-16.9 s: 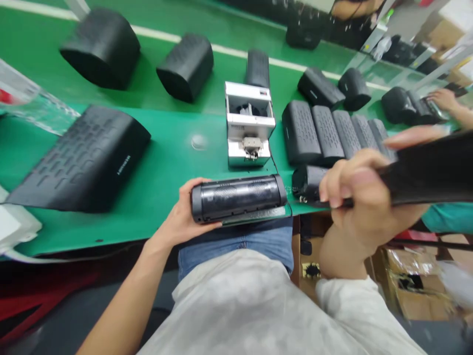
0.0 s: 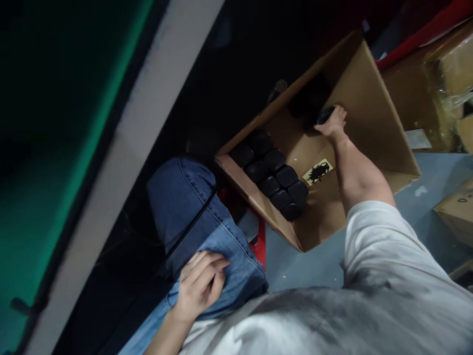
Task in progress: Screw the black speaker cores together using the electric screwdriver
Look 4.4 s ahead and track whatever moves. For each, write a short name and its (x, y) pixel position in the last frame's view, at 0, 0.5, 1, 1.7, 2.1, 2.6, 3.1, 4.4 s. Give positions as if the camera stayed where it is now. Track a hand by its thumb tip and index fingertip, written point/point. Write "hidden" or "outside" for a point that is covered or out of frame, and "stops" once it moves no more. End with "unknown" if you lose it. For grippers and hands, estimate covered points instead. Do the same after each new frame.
left hand: (218, 265)/(227, 268) (217, 265)/(228, 268) outside unknown
right hand: (314, 129)/(331, 109) (319, 113)/(334, 99) (287, 164)/(296, 157) (217, 299)/(228, 267) outside unknown

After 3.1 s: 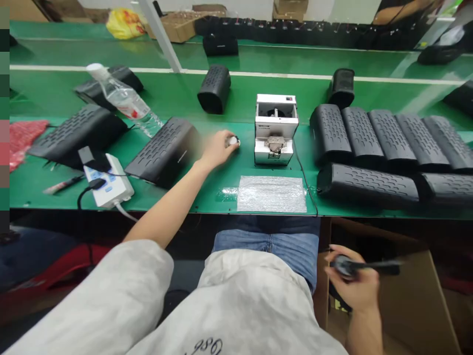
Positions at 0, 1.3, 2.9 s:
small round metal disc: (234, 142) (292, 175) (276, 159)
left hand: (237, 149)/(235, 142) (290, 180)/(295, 167) (274, 166)/(277, 156)

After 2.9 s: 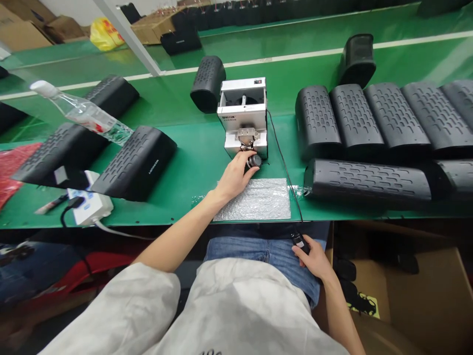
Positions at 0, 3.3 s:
small round metal disc: (254, 161) (203, 156)
left hand: (254, 168)/(256, 156) (199, 159)/(199, 149)

